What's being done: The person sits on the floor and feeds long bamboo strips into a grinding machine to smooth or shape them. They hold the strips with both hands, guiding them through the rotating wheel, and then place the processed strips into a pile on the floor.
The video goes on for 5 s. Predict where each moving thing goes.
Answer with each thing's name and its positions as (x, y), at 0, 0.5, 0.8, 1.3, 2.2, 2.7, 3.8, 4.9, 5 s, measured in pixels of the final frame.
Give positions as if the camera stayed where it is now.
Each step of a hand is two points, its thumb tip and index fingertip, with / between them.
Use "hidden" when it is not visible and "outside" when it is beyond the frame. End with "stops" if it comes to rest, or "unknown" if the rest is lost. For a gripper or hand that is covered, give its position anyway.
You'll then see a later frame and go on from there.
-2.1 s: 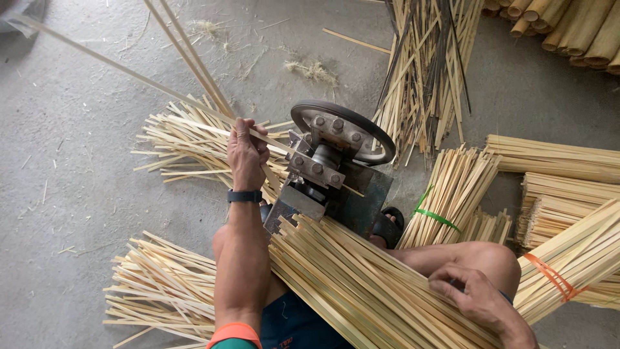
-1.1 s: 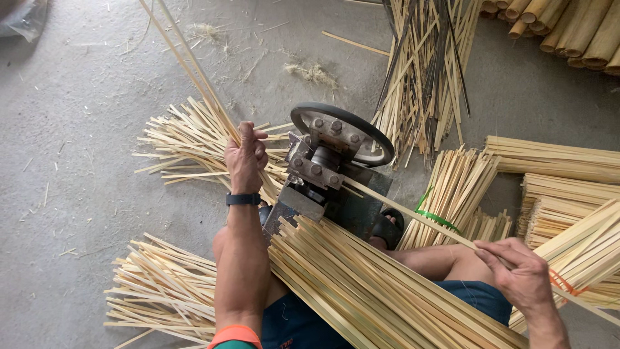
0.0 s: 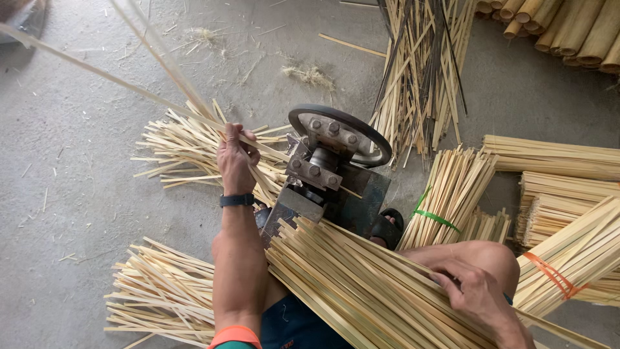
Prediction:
bunch of bamboo strips: (192, 95) (184, 102) (196, 97) (202, 96) (189, 110) (195, 101) (201, 99) (206, 96) (211, 96)
bamboo strip: (465, 291) (487, 256) (463, 241) (235, 133) (123, 143) (301, 80) (311, 172) hidden hidden
bamboo strip: hidden hidden hidden hidden hidden hidden hidden (401, 215) (342, 185)
left hand: (227, 127)/(240, 128) (216, 128)/(233, 128) (239, 128)/(249, 133) (247, 128)/(244, 137) (243, 161)/(243, 166) (241, 161)/(233, 136) (246, 131)/(259, 141) stops
right hand: (435, 278)/(431, 270) (498, 265)/(496, 255) (456, 245)/(457, 234) (433, 260)/(430, 250) (351, 241)/(353, 208) (396, 225)/(381, 215) (445, 259)/(444, 251) (434, 241)/(431, 229) (431, 239)/(434, 224)

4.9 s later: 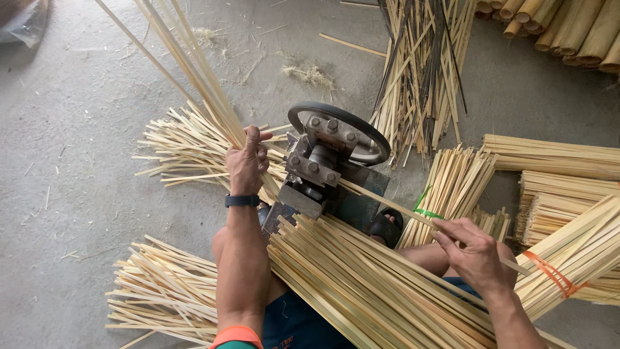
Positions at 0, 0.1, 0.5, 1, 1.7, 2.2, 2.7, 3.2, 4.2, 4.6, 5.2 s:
bunch of bamboo strips: (208, 92) (214, 92) (206, 91) (165, 108) (207, 92) (187, 95) (196, 96) (205, 95) (198, 94) (198, 91) (182, 97)
bamboo strip: (402, 210) (344, 181) (158, 91) hidden hidden hidden hidden hidden hidden hidden hidden
bamboo strip: hidden hidden (470, 281) (472, 259) (326, 174) (144, 95) hidden hidden hidden hidden hidden
bamboo strip: hidden hidden hidden hidden hidden (484, 249) (473, 249) (285, 153) hidden hidden hidden
bamboo strip: hidden hidden hidden hidden hidden hidden hidden hidden (475, 244) (352, 185) (149, 96)
left hand: (251, 129)/(258, 133) (251, 128)/(261, 135) (238, 125)/(251, 126) (207, 131)/(224, 130) (249, 126)/(257, 128) (225, 125)/(239, 128) (241, 128)/(249, 133) (245, 126)/(256, 136) (247, 130)/(258, 137) (250, 127)/(261, 135) (232, 126)/(241, 132)
right hand: (435, 237)/(432, 225) (432, 235)/(435, 219) (431, 272)/(429, 267) (457, 256)/(453, 249) (439, 243)/(440, 229) (465, 244)/(463, 241) (442, 236)/(442, 233) (421, 257)/(428, 238) (460, 248)/(456, 239) (432, 239)/(438, 226) (437, 280)/(431, 273)

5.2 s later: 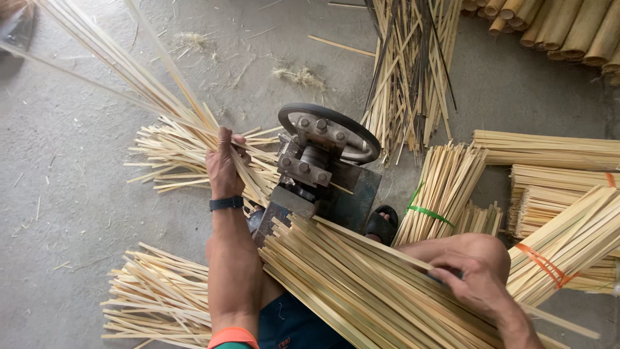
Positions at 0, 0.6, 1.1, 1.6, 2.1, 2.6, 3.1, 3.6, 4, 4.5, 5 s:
bunch of bamboo strips: (170, 102) (189, 100) (192, 100) (185, 102) (162, 113) (191, 96) (192, 99) (164, 114) (173, 106) (188, 94) (168, 105)
bamboo strip: (455, 278) (464, 241) (391, 205) (144, 107) hidden hidden hidden hidden hidden hidden hidden
bamboo strip: hidden hidden hidden hidden (468, 241) (461, 238) (242, 142) hidden hidden hidden hidden
bamboo strip: hidden hidden hidden hidden hidden hidden hidden (462, 263) (467, 248) (389, 205) (132, 100)
left hand: (221, 130)/(231, 135) (243, 135)/(242, 130) (248, 137)/(252, 135) (240, 135)/(249, 141) (216, 132)/(226, 141) (251, 135)/(250, 131) (243, 131)/(247, 131) (212, 133)/(222, 134) (225, 135)/(229, 134) (246, 134)/(242, 127) (220, 131)/(224, 127)
right hand: (431, 276)/(426, 270) (447, 236)/(446, 238) (411, 222)/(411, 214) (418, 276)/(416, 266) (467, 249)/(466, 238) (437, 236)/(436, 225) (418, 270)/(414, 262) (457, 266)/(459, 260) (468, 250)/(464, 240) (426, 239)/(430, 227) (462, 242)/(460, 233)

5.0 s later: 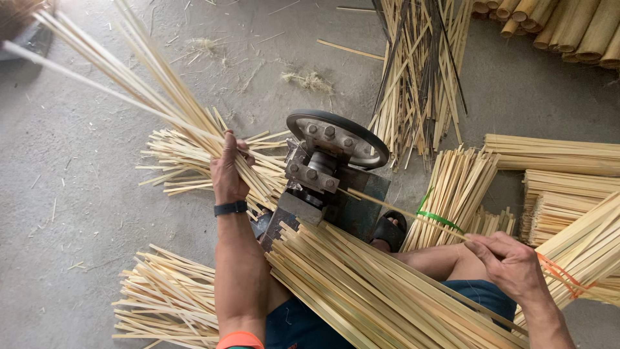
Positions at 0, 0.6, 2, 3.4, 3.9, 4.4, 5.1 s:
bunch of bamboo strips: (179, 111) (194, 104) (201, 97) (198, 100) (194, 110) (177, 116) (197, 102)
bamboo strip: (475, 242) (332, 181) hidden hidden hidden hidden hidden
bamboo strip: hidden hidden hidden (425, 223) (203, 121) hidden hidden
bamboo strip: hidden hidden hidden hidden hidden (482, 266) (299, 167)
left hand: (229, 136)/(233, 133) (248, 140)/(243, 133) (257, 143)/(248, 133) (255, 142)/(248, 134) (249, 140)/(246, 132) (228, 142)/(230, 139) (256, 144)/(259, 143)
right hand: (471, 248)/(469, 239) (437, 251)/(441, 239) (421, 238)/(422, 219) (417, 239)/(416, 218) (445, 279)/(443, 277) (479, 267)/(472, 261) (431, 263)/(436, 246)

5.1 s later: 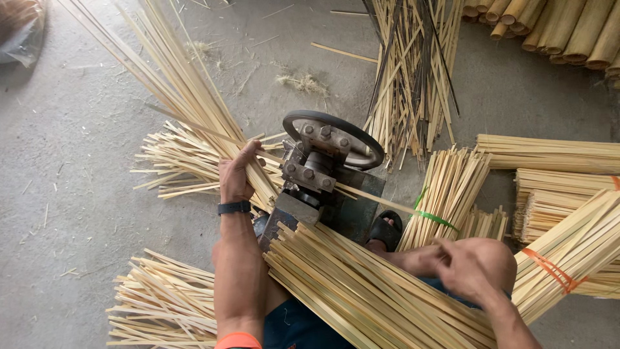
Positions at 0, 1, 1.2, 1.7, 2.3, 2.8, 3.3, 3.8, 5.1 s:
bunch of bamboo strips: (194, 102) (180, 112) (191, 107) (204, 101) (166, 113) (185, 100) (195, 108) (168, 119) (176, 114)
bamboo strip: hidden (466, 240) (465, 241) (333, 185) hidden hidden hidden hidden hidden
bamboo strip: hidden hidden hidden hidden (472, 258) (464, 240) (229, 135) hidden hidden
left hand: (252, 144)/(256, 143) (241, 145)/(235, 137) (249, 146)/(246, 140) (257, 144)/(257, 141) (217, 138)/(224, 139) (244, 143)/(239, 135) (245, 138)/(250, 139) (216, 139)/(222, 142) (223, 140)/(229, 141)
right hand: (425, 261)/(430, 244) (436, 230)/(434, 226) (455, 241)/(453, 235) (428, 253)/(428, 243) (468, 262)/(467, 254) (440, 238)/(438, 229) (437, 269)/(433, 259) (442, 237)/(440, 235) (460, 247)/(458, 241)

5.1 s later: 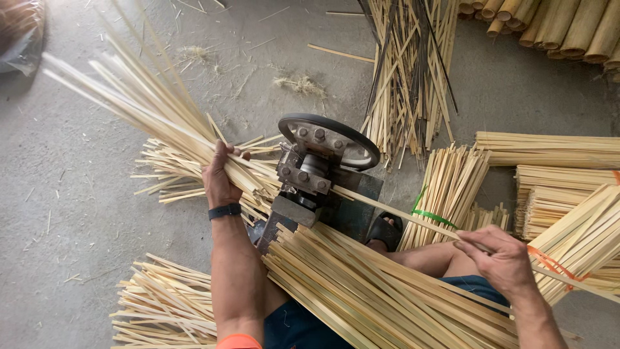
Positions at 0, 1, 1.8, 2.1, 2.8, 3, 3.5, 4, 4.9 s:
bunch of bamboo strips: (172, 121) (198, 117) (175, 117) (181, 105) (189, 111) (180, 120) (190, 105) (193, 108) (178, 111)
bamboo strip: (475, 244) (193, 128) hidden hidden hidden hidden hidden hidden hidden
bamboo strip: hidden hidden (473, 256) (455, 236) (146, 120) hidden hidden hidden hidden
bamboo strip: hidden hidden hidden hidden (473, 257) (470, 250) (435, 227) (210, 137) hidden
left hand: (219, 145)/(226, 146) (241, 144)/(246, 145) (225, 147)/(225, 144) (241, 147)/(233, 138) (236, 144)/(243, 146) (226, 146)/(230, 147) (246, 147)/(243, 140) (241, 144)/(246, 145) (236, 150)/(232, 143)
right hand: (459, 247)/(458, 240) (432, 274)/(435, 263) (469, 253)/(464, 251) (424, 237)/(420, 236) (448, 250)/(443, 248) (416, 251)/(419, 229) (402, 222)/(406, 226) (432, 268)/(424, 257) (435, 239)/(437, 233)

